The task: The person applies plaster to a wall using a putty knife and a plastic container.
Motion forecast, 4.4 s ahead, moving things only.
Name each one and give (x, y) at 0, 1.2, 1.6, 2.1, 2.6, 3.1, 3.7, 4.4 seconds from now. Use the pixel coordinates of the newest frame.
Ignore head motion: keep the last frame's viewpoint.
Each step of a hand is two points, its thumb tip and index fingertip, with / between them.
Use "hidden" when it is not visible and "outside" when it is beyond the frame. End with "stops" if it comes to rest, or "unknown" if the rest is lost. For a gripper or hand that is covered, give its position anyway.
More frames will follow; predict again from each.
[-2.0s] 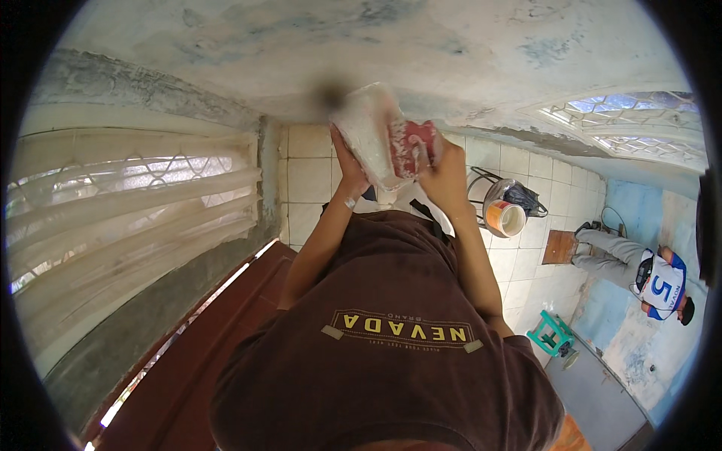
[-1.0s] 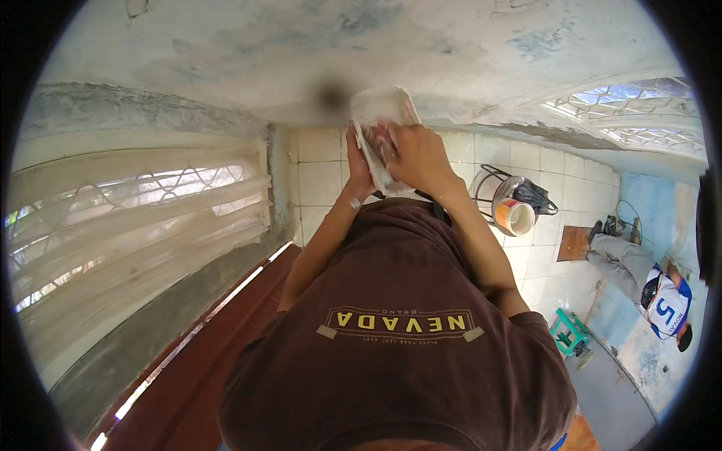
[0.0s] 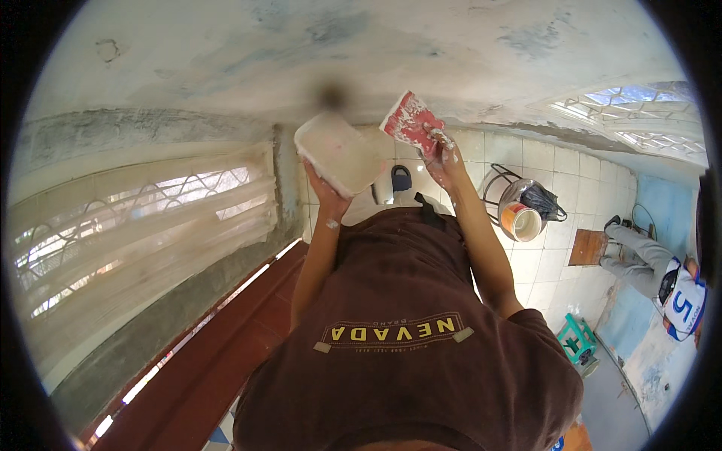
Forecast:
white plastic plaster container: (337, 153) (285, 147) (297, 140) (316, 136) (303, 152) (302, 151) (309, 146) (337, 133)
red putty knife: (412, 124) (383, 75) (416, 95) (432, 104) (385, 108) (435, 97) (389, 91) (358, 131)
left hand: (304, 160)/(327, 141) (254, 150)/(281, 134) (264, 140)/(296, 126) (281, 144)/(309, 126) (276, 154)/(302, 135) (274, 153)/(302, 133) (278, 151)/(302, 133) (299, 135)/(323, 110)
right hand: (435, 128)/(425, 123) (380, 79)/(388, 77) (428, 90)/(421, 86) (427, 98)/(422, 95) (399, 100)/(391, 102) (450, 95)/(445, 95) (406, 107)/(401, 100) (366, 138)/(368, 119)

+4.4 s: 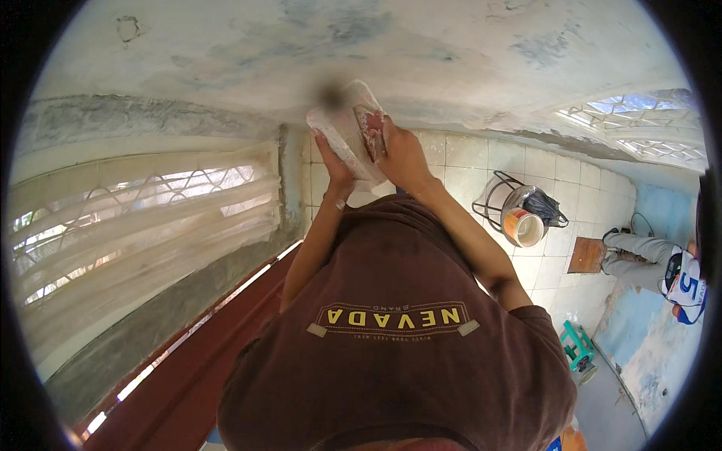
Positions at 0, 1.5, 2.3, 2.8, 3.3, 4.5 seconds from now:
white plastic plaster container: (349, 133) (364, 149) (309, 186) (299, 180) (302, 172) (304, 159)
red putty knife: (370, 131) (423, 149) (450, 92) (434, 101) (441, 92) (381, 100)
left hand: (311, 134)/(335, 110) (320, 147)/(355, 128) (280, 198)/(300, 178) (270, 191)/(293, 170) (274, 182)/(296, 160) (276, 164)/(302, 145)
right hand: (378, 138)/(380, 120) (440, 144)/(425, 140) (441, 90)/(440, 84) (443, 102)/(436, 99) (452, 90)/(441, 87) (387, 101)/(382, 97)

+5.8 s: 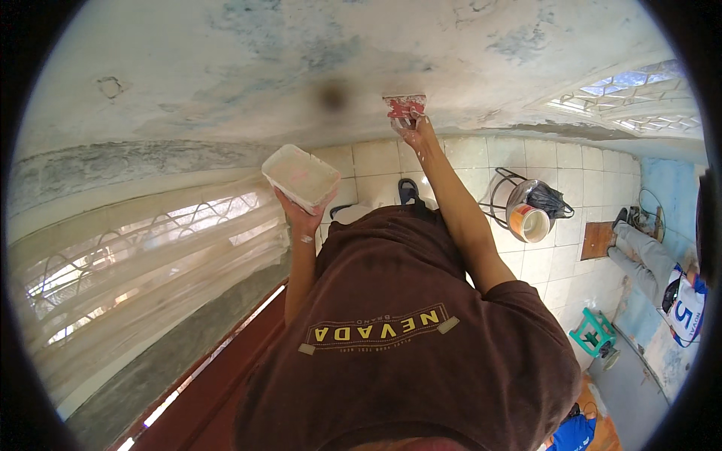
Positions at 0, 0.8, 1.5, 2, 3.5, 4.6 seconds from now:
white plastic plaster container: (301, 177) (305, 181) (302, 189) (295, 194) (291, 195) (302, 188)
red putty knife: (405, 108) (440, 104) (441, 99) (385, 96) (404, 107) (450, 126)
left hand: (274, 185)/(300, 163) (281, 185)/(307, 164) (277, 198)/(302, 177) (271, 204)/(293, 181) (268, 204)/(287, 183) (277, 199)/(299, 177)
right hand: (411, 108)/(408, 105) (451, 110)/(443, 104) (451, 109)/(448, 104) (384, 98)/(385, 89) (407, 111)/(407, 107) (456, 119)/(450, 116)

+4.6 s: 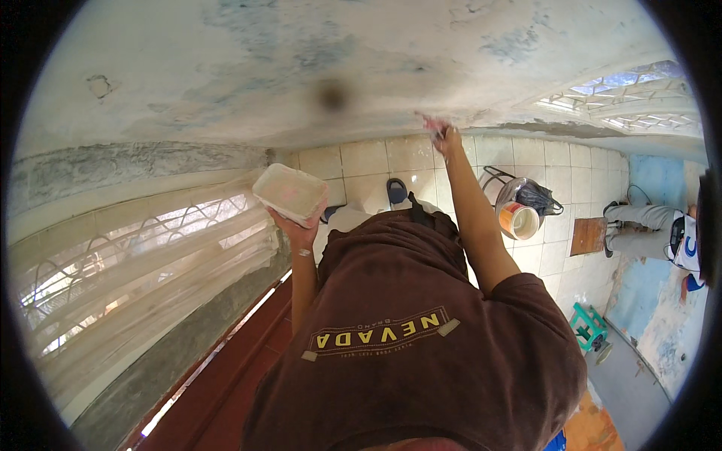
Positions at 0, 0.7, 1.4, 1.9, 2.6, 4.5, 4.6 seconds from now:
white plastic plaster container: (290, 194) (298, 179) (329, 165) (324, 175) (328, 166) (304, 181) (304, 180)
red putty knife: (434, 125) (444, 110) (424, 97) (444, 120) (410, 99) (355, 120) (369, 121)
left hand: (266, 206)/(287, 183) (274, 186)/(299, 166) (299, 167)/(327, 153) (295, 178)/(321, 160) (297, 168)/(327, 152) (281, 187)/(305, 168) (282, 186)/(305, 168)
right hand: (441, 118)/(434, 116) (447, 113)/(446, 110) (436, 95)/(426, 92) (445, 119)/(446, 117) (426, 109)/(422, 103) (373, 121)/(368, 119) (379, 125)/(375, 121)

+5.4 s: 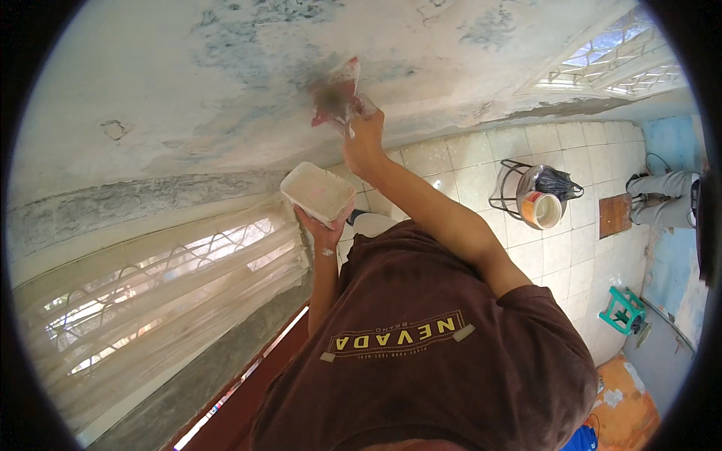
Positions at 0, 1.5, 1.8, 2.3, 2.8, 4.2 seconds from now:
white plastic plaster container: (317, 193) (334, 187) (339, 185) (329, 190) stops
red putty knife: (337, 97) (454, 86) (467, 128) (400, 100) (458, 95) (459, 96)
left hand: (294, 202)/(315, 181) (308, 194)/(333, 173) (313, 192)/(337, 172) (305, 197)/(327, 176) stops
right hand: (342, 105)/(337, 94) (461, 79)/(458, 76) (475, 131)/(475, 127) (404, 107)/(403, 111) (456, 99)/(458, 93) (455, 101)/(457, 92)

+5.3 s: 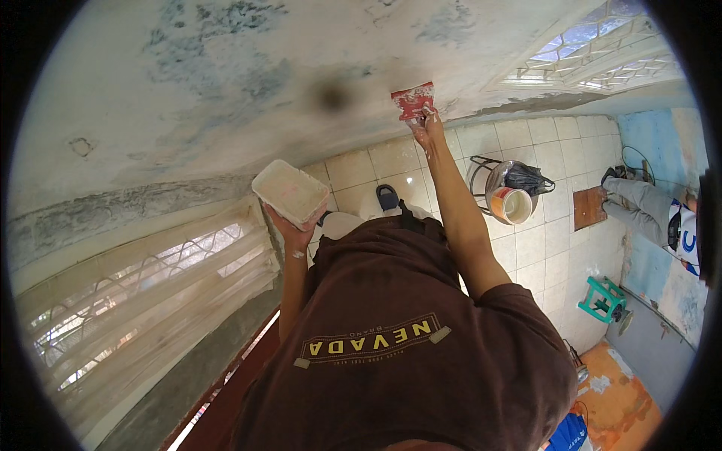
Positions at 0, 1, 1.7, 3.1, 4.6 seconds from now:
white plastic plaster container: (290, 194) (289, 190) (283, 198) (281, 203) (242, 208)
red putty knife: (414, 101) (377, 105) (384, 89) (336, 109) (313, 93)
left hand: (265, 202)/(288, 181) (265, 200)/(287, 179) (262, 205)/(282, 185) (259, 212)/(279, 191) (222, 217)/(239, 198)
right hand: (424, 104)/(422, 100) (397, 108)/(393, 100) (385, 100)/(382, 98) (351, 120)/(349, 114) (308, 116)/(309, 107)

